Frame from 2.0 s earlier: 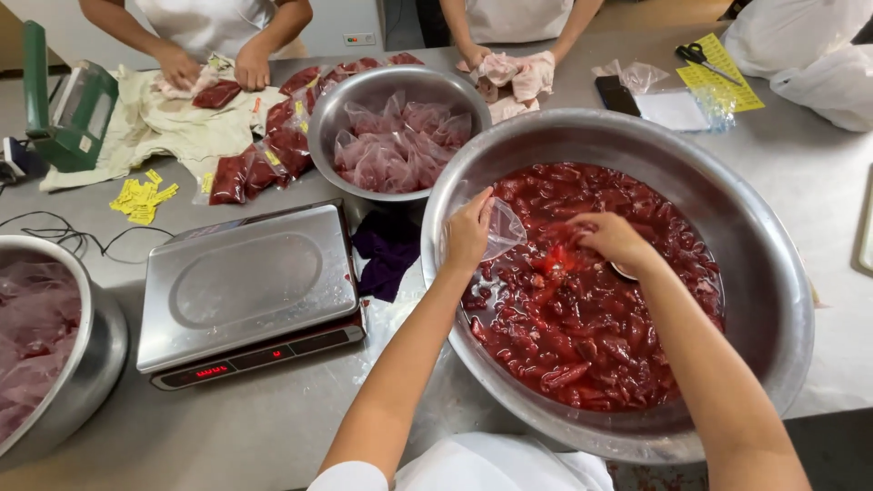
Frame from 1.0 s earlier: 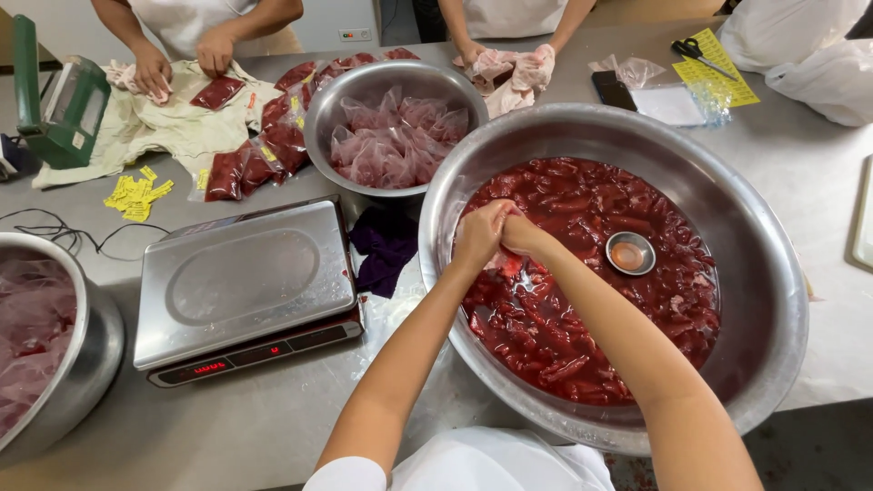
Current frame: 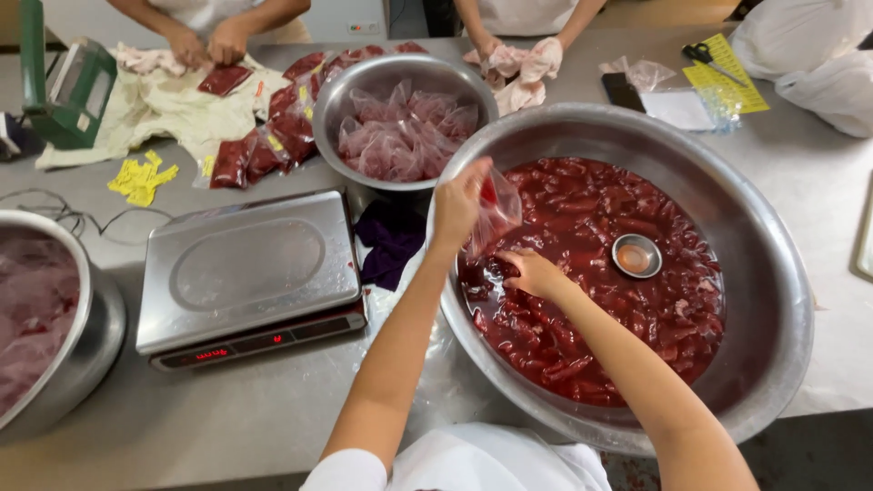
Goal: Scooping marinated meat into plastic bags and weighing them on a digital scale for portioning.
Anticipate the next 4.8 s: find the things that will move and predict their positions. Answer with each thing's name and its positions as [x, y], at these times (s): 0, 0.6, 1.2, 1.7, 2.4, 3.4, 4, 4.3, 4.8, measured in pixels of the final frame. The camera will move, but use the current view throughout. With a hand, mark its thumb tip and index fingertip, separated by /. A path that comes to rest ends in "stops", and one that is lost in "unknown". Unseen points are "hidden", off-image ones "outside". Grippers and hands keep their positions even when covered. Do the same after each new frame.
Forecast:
clear plastic portion bag: [494, 211] [272, 258] [275, 257] [324, 203] [529, 240] [267, 261] [275, 258] [311, 239] [304, 248]
small clump of marinated meat: [502, 270] [516, 262] [530, 256] [521, 252] hidden hidden hidden hidden hidden
strip of marinated meat: hidden hidden hidden hidden hidden hidden hidden [541, 276] [567, 240]
left hand: [485, 170]/[495, 161] [321, 223]/[287, 206] [308, 231]/[306, 211] [304, 182]/[312, 182] [532, 194]/[539, 192] [323, 226]/[299, 201] [301, 221]/[302, 211] [285, 197]/[286, 204] [414, 172]/[411, 159]
right hand: [503, 283]/[497, 252] [523, 257]/[508, 257] [537, 244]/[525, 237] [532, 250]/[525, 244] [537, 238]/[533, 225] [541, 263]/[539, 251] [552, 263]/[540, 251] [543, 277]/[534, 268] [578, 216]/[567, 205]

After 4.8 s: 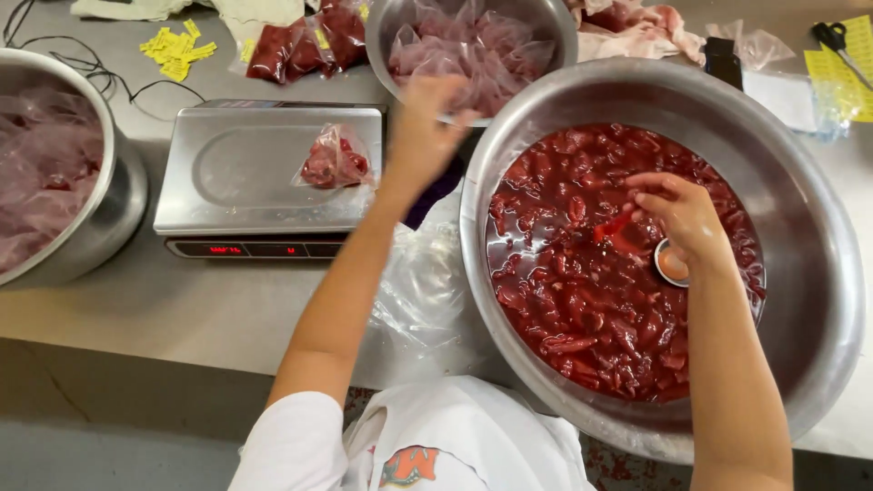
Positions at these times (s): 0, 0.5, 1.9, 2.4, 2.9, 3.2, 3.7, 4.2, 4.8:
strip of marinated meat: [615, 224] [613, 220] hidden hidden hidden [580, 212] [572, 214] hidden hidden
left hand: [474, 109]/[472, 93] [597, 228]/[596, 224] [589, 185]/[600, 185] unknown
right hand: [636, 201]/[629, 186] [654, 207]/[654, 189] unknown

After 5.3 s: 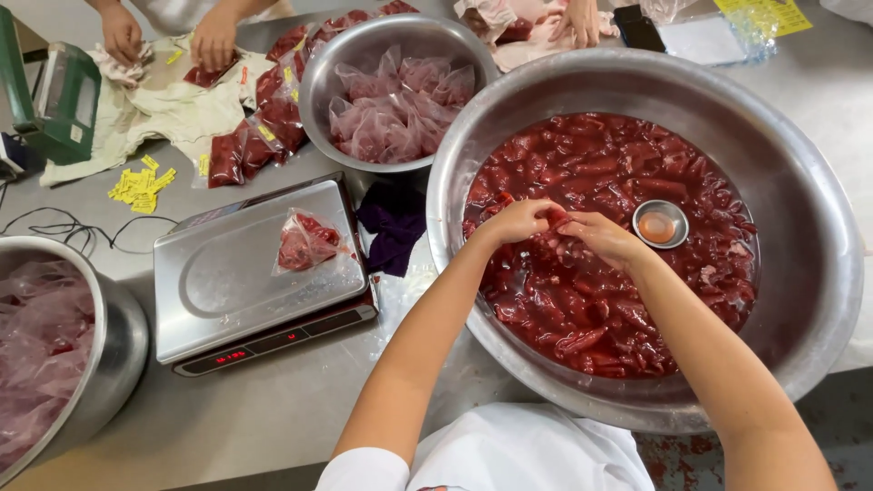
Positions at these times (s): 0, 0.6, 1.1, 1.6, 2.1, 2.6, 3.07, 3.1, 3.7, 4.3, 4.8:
piece of marinated meat: [557, 220] [560, 222] [560, 214] [565, 203] [562, 203] [556, 221] [557, 219] [556, 218] [557, 212] [572, 219] [583, 222]
left hand: [549, 229]/[566, 216] [551, 224]/[556, 223] [555, 228]/[554, 208] [564, 226]/[562, 199] [563, 219]/[559, 208] [558, 227]/[554, 219] [555, 222]/[555, 219] [554, 223]/[555, 220] [558, 225]/[558, 209] [570, 218]/[562, 221] [580, 230]/[572, 231]
right hand: [557, 230]/[549, 233] [556, 235]/[550, 231] [562, 225]/[559, 219] [564, 208]/[563, 194] [571, 202]/[577, 186] [557, 229]/[556, 221] [553, 220]/[553, 222] [553, 220]/[552, 221] [554, 217]/[549, 225] [574, 218]/[569, 212] [583, 219]/[565, 209]

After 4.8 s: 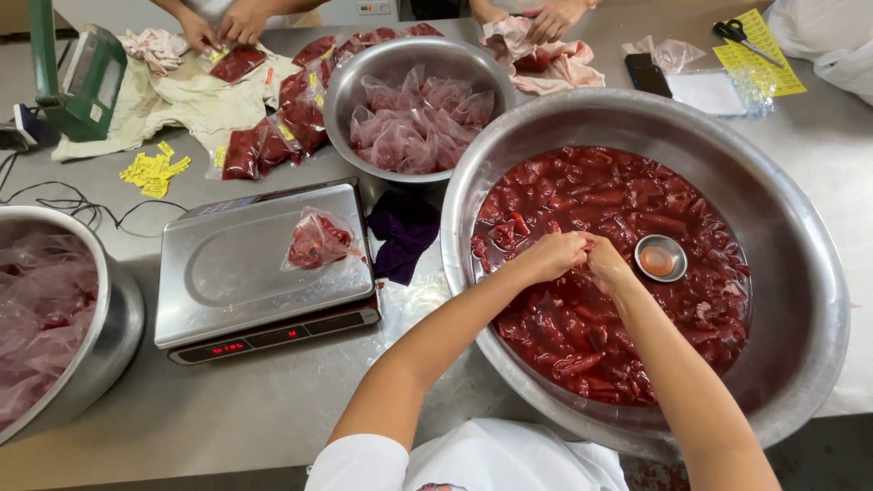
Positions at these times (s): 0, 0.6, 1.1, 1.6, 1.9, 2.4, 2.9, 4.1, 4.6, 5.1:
clear plastic portion bag: [319, 240] [319, 240] [319, 240] [319, 240] [319, 240] [319, 240] [319, 240] [303, 254] [424, 165] [557, 219]
small steel scoop bowl: [660, 258] [660, 258] [660, 258] [660, 258] [660, 258] [660, 258] [660, 258] [660, 258] [657, 257] [597, 252]
piece of marinated meat: [584, 251] [574, 237] [579, 240] [599, 246] [610, 250] [652, 247] [476, 223] hidden hidden hidden
left hand: [581, 258]/[572, 258] [574, 239]/[560, 240] [572, 249]/[585, 229] [586, 251]/[586, 262] [588, 239]/[581, 250] [540, 252]/[555, 252] [378, 192]/[368, 179] [318, 218]/[322, 210] [408, 140]/[411, 132] [566, 186]/[567, 183]
right hand: [584, 248]/[567, 237] [570, 241]/[565, 235] [574, 248]/[567, 247] [581, 256]/[573, 255] [617, 261]/[608, 261] [652, 249]/[639, 247] [487, 229]/[471, 213] unknown

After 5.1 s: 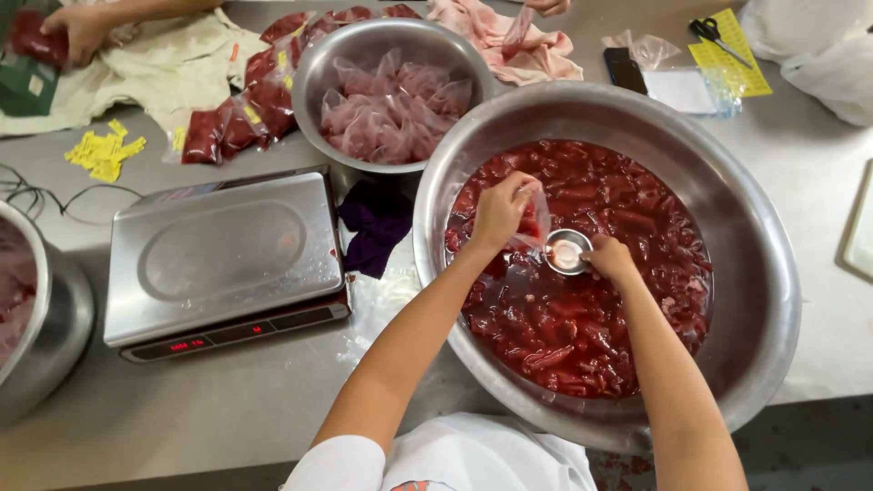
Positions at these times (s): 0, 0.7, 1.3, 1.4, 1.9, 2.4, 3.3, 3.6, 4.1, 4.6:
clear plastic portion bag: [529, 218] [509, 215] [511, 215] [511, 215] [511, 217] [512, 224] [513, 222] [515, 225] [540, 243] [537, 241]
small steel scoop bowl: [567, 251] [564, 250] [566, 235] [564, 235] [567, 225] [557, 177] [576, 205] [574, 224] [571, 254] [571, 254]
left hand: [538, 186]/[539, 183] [513, 178]/[509, 184] [508, 172]/[504, 183] [508, 174]/[504, 184] [504, 175]/[501, 188] [512, 185]/[513, 200] [510, 184]/[511, 196] [522, 185]/[523, 195] [524, 209]/[529, 210] [525, 207]/[528, 212]
right hand: [583, 258]/[587, 252] [582, 252]/[580, 248] [587, 236]/[587, 232] [586, 236]/[585, 233] [589, 224]/[585, 222] [581, 168]/[580, 168] [589, 203]/[595, 202] [541, 244]/[537, 237] [582, 251]/[577, 254] [576, 263]/[574, 263]

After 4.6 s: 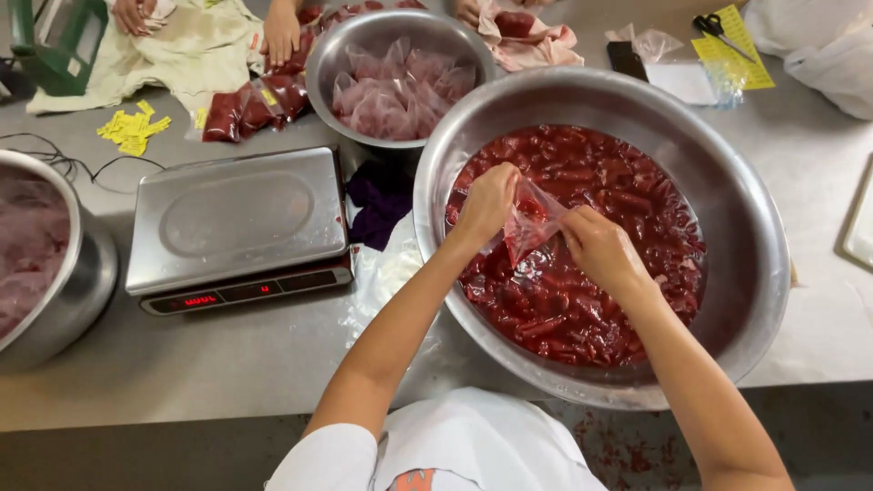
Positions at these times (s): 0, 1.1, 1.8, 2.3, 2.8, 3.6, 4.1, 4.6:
clear plastic portion bag: [529, 220] [241, 203] [238, 214] [231, 213] [230, 216] [276, 195] [498, 174] [521, 219]
small steel scoop bowl: [562, 234] [562, 234] hidden hidden hidden hidden [555, 229] [579, 222]
left hand: [516, 182]/[519, 187] [197, 170]/[208, 175] [205, 195]/[203, 188] [193, 202]/[195, 201] [216, 199]/[206, 189] [269, 155]/[274, 163] [490, 146]/[493, 153] [518, 188]/[512, 197]
right hand: [563, 235]/[560, 234] [286, 182]/[285, 183] [262, 214]/[264, 160] [253, 213]/[254, 158] [251, 207]/[242, 149] [537, 212]/[542, 194] [574, 228]/[575, 227] [598, 222]/[597, 215]

